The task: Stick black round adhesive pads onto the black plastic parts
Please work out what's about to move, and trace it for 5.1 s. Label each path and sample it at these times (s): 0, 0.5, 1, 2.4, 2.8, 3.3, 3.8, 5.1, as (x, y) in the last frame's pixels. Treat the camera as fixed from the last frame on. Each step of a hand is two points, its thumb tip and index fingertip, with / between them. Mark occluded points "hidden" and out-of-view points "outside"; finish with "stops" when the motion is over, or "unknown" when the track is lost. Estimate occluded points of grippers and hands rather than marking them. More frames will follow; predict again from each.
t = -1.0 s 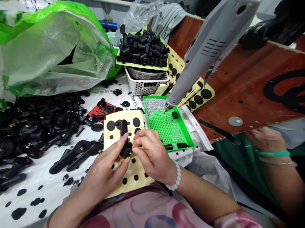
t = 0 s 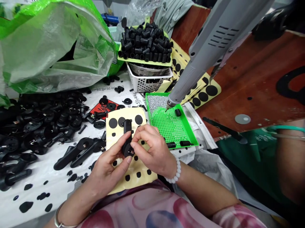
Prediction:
black plastic handle: (127, 138) (124, 137) (124, 140) (106, 149) (108, 155) (117, 157) (110, 158) (88, 150)
left hand: (129, 157)/(129, 133) (128, 154)/(126, 132) (124, 153)/(124, 132) (90, 164)/(90, 137) (112, 158)/(116, 136) (118, 154)/(124, 142) (108, 146)/(117, 148) (102, 155)/(88, 129)
right hand: (134, 141)/(134, 146) (132, 142)/(137, 127) (137, 139)/(136, 131) (122, 157)/(114, 140) (122, 158)/(111, 141) (121, 151)/(123, 148) (115, 139)/(122, 148) (142, 130)/(143, 131)

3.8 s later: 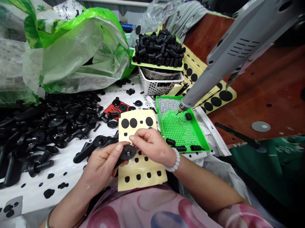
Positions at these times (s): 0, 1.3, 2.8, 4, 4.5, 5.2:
black plastic handle: (123, 156) (103, 147) (81, 146) stops
black round adhesive pad: hidden (150, 131) hidden (137, 142) (136, 138) (134, 156)
left hand: (124, 144)/(129, 147) (115, 153)/(105, 128) (145, 158)/(141, 134) (139, 138)/(136, 137) (136, 139)/(137, 138) (49, 112)/(49, 107)
right hand: (130, 138)/(136, 147) (152, 131)/(153, 132) (150, 132)/(151, 136) (147, 135)/(146, 128) (142, 138)/(141, 141) (145, 155)/(142, 157)

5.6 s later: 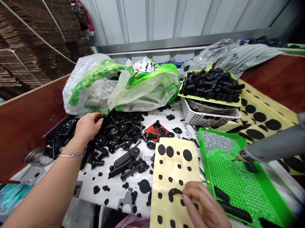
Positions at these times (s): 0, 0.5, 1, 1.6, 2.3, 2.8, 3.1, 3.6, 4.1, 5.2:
black plastic handle: hidden hidden (112, 129) (170, 173) (167, 176) (168, 178) (169, 179) (168, 178) (167, 178) (164, 184)
black round adhesive pad: (175, 193) (174, 195) (169, 186) (182, 171) (178, 173) (179, 174) (178, 175) (175, 174) (174, 174) (170, 174)
left hand: (104, 119)/(103, 115) (107, 123)/(106, 121) (115, 135)/(113, 130) (173, 182)/(171, 156) (173, 185)/(170, 159) (174, 186)/(172, 161) (175, 184)/(173, 162) (173, 179)/(172, 162) (174, 179)/(170, 163) (168, 171)/(165, 166)
right hand: (185, 196)/(185, 200) (184, 198)/(184, 202) (180, 190)/(179, 193) (191, 170)/(194, 175) (185, 172)/(187, 177) (186, 175)/(189, 180) (186, 175)/(187, 180) (185, 175)/(187, 181) (183, 175)/(185, 180) (181, 173)/(180, 179)

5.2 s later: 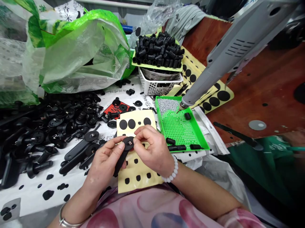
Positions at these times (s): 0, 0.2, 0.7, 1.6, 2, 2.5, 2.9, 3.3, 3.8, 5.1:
black plastic handle: (123, 154) (124, 153) (123, 149) (125, 153) (123, 153) (120, 152) (119, 151) (120, 152) (121, 159) (110, 167)
black round adhesive pad: (129, 143) (129, 142) (127, 142) (129, 145) (127, 143) (120, 145) hidden hidden hidden hidden
left hand: (126, 142)/(127, 139) (127, 141)/(126, 138) (124, 142)/(123, 135) (123, 141)/(128, 139) (123, 143)/(126, 136) (118, 145)/(120, 137) (121, 155)/(113, 140) (123, 154)/(118, 132) (122, 164)/(124, 146) (106, 168)/(111, 152)
right hand: (137, 138)/(136, 144) (137, 138)/(135, 142) (141, 141)/(138, 129) (128, 150)/(130, 141) (132, 147)/(128, 135) (129, 149)/(124, 139) (128, 149)/(125, 140) (131, 150)/(128, 138) (128, 147)/(122, 144) (116, 148)/(116, 158)

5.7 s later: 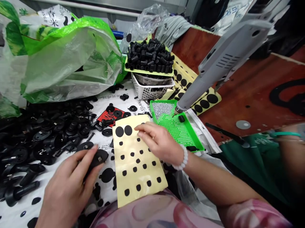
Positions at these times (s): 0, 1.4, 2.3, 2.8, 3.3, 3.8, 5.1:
black plastic handle: (94, 162) (74, 158) stops
black plastic handle: hidden hidden hidden outside outside (97, 159) (109, 156)
black round adhesive pad: hidden (145, 130) (139, 153) (133, 153) (125, 153) (114, 153) (114, 150)
left hand: (100, 165)/(97, 144) (141, 148)/(137, 132) (62, 159)/(58, 145) outside outside (99, 157)/(99, 142) (114, 159)/(111, 138)
right hand: (138, 133)/(133, 132) (146, 131)/(148, 134) (147, 151)/(148, 151) unknown

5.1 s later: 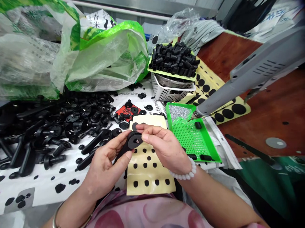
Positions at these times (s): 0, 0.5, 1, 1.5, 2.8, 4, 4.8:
black round adhesive pad: (135, 141) (135, 139) (135, 138) (134, 138) (134, 137) (143, 139) (139, 140)
left hand: (133, 149)/(130, 130) (133, 146)/(129, 131) (134, 145)/(129, 131) (133, 143)/(129, 131) (133, 141)/(130, 131) (139, 143)/(133, 131) (136, 145)/(134, 133)
right hand: (141, 136)/(142, 138) (142, 135)/(143, 138) (141, 136)/(142, 138) (140, 135)/(141, 137) (141, 135)/(141, 137) (149, 136)/(150, 140) (145, 134)/(145, 137)

